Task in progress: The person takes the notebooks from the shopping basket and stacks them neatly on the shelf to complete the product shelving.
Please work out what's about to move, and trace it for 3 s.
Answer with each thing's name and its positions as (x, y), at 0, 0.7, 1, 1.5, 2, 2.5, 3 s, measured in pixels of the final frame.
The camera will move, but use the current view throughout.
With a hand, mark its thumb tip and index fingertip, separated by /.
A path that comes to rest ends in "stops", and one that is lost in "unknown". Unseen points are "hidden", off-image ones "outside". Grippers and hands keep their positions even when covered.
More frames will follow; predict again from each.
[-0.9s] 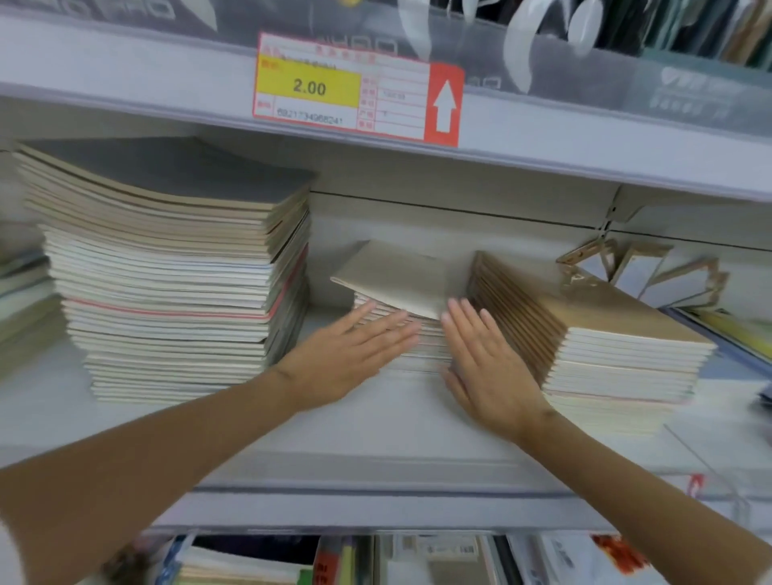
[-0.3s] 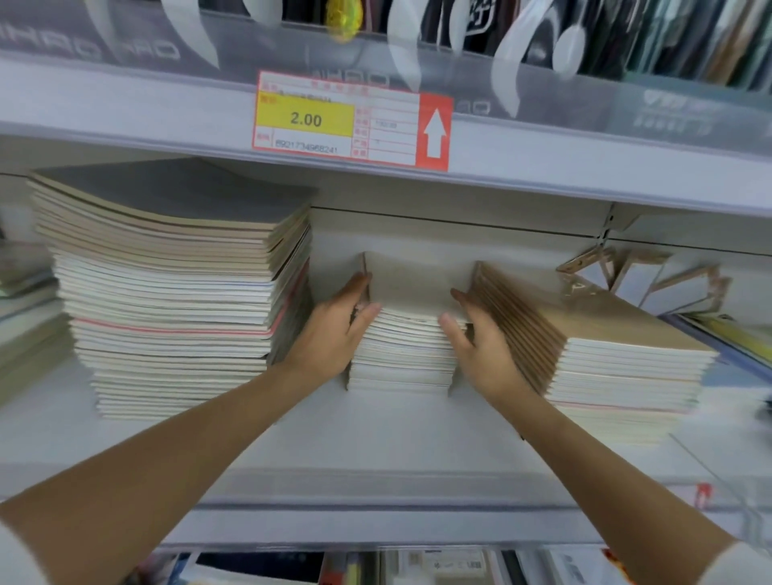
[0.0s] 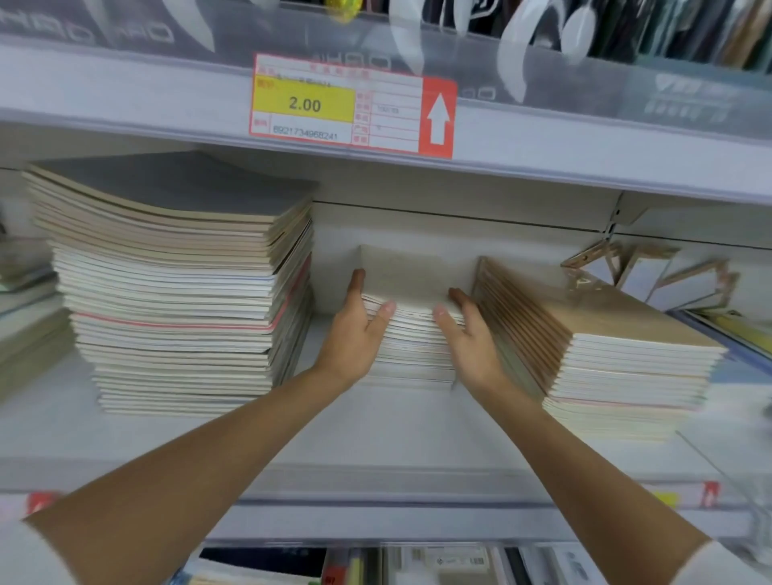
left hand: (390, 303)/(361, 267) (380, 378)/(408, 322) (377, 385)/(410, 331) (363, 378)/(407, 364) (393, 381)/(362, 340) (395, 375)/(369, 358) (362, 286)/(379, 297)
right hand: (437, 308)/(449, 288) (433, 382)/(429, 329) (440, 386)/(430, 334) (441, 400)/(426, 353) (414, 385)/(441, 345) (413, 376)/(428, 365) (439, 321)/(475, 303)

